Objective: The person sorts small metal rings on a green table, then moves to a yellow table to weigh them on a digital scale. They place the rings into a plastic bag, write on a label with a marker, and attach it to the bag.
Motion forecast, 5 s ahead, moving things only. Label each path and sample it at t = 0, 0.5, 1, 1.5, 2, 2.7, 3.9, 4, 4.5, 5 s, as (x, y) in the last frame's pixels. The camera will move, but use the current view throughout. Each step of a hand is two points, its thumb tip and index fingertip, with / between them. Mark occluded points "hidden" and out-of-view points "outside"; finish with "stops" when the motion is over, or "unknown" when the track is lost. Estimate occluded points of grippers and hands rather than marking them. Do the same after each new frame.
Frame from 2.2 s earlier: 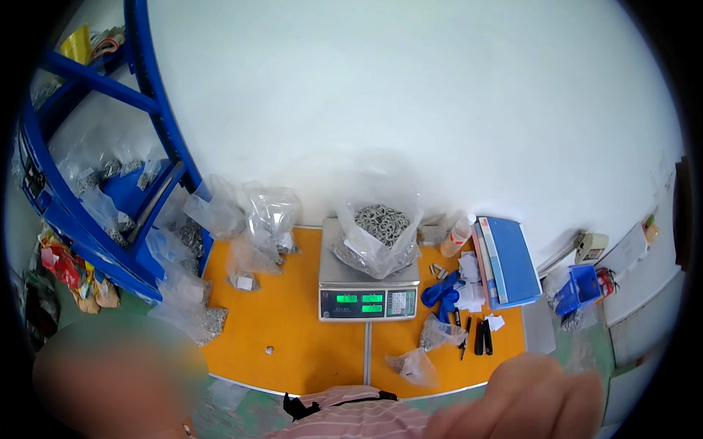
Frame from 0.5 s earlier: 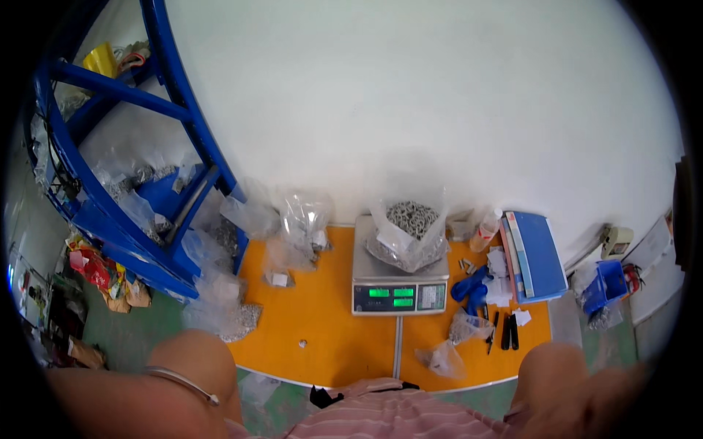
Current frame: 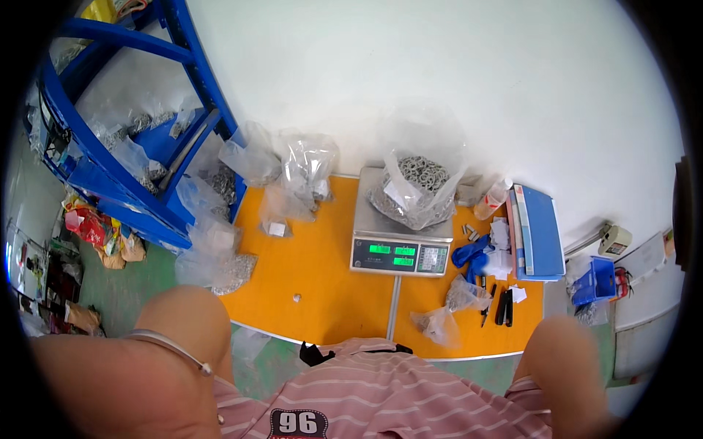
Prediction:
large clear bag of metal rings: (417, 184) (417, 184) (417, 179) (407, 217) (286, 284) (246, 275) (255, 273) stops

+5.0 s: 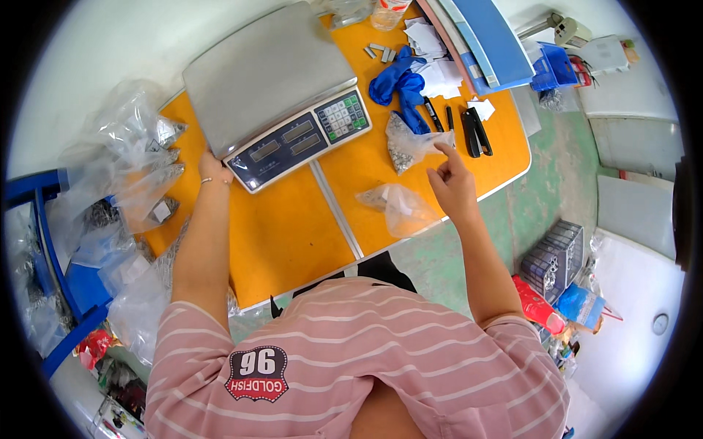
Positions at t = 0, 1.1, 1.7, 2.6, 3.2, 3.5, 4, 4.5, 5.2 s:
small clear bag full of metal studs: (413, 144) (281, 251) (281, 253) (278, 250) (273, 263) (286, 251) (290, 255) (259, 287) (259, 287)
nearly empty small clear bag: (395, 206) (395, 206) (424, 176) (439, 190) stops
handful of metal studs: hidden hidden hidden hidden hidden hidden hidden (279, 277) (308, 280)
left hand: (210, 140)/(220, 130) (288, 267)/(284, 268) (273, 266)/(264, 253) (277, 258)/(275, 249) (286, 264)/(292, 251) (299, 249)/(297, 247) (307, 249)/(308, 241) (260, 268)/(275, 257) (258, 272)/(286, 231)
right hand: (432, 172)/(441, 152) (317, 267)/(307, 245) (459, 178)/(458, 169) (278, 247)/(298, 230) (279, 261)/(286, 251) (280, 273)/(281, 261) (372, 227)/(370, 224) (374, 215)/(371, 213) (335, 277)/(312, 280)

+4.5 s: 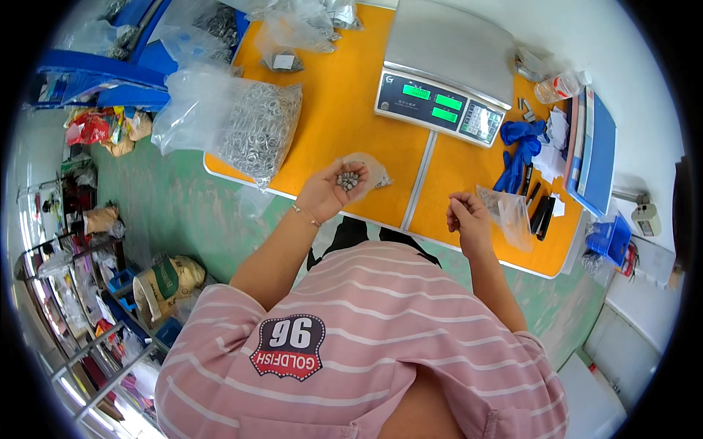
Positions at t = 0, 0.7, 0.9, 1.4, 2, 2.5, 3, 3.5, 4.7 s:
handful of metal studs: (347, 180) (441, 169) (434, 165) (428, 153) (417, 152) (425, 146) (434, 144) (439, 149) (437, 150)
left hand: (340, 160)/(359, 163) (415, 129)/(468, 122) (411, 125)/(463, 119) (401, 111)/(454, 107) (396, 109)/(450, 104) (398, 100)/(456, 89) (410, 101)/(465, 88) (416, 108)/(474, 98) (416, 109)/(472, 98)
right hand: (454, 200)/(451, 198) (467, 180)/(473, 158) (463, 173)/(467, 153) (488, 143)/(484, 132) (446, 159)/(452, 143) (467, 172)/(473, 164) (480, 176)/(477, 175) (449, 173)/(467, 155) (517, 160)/(506, 159)

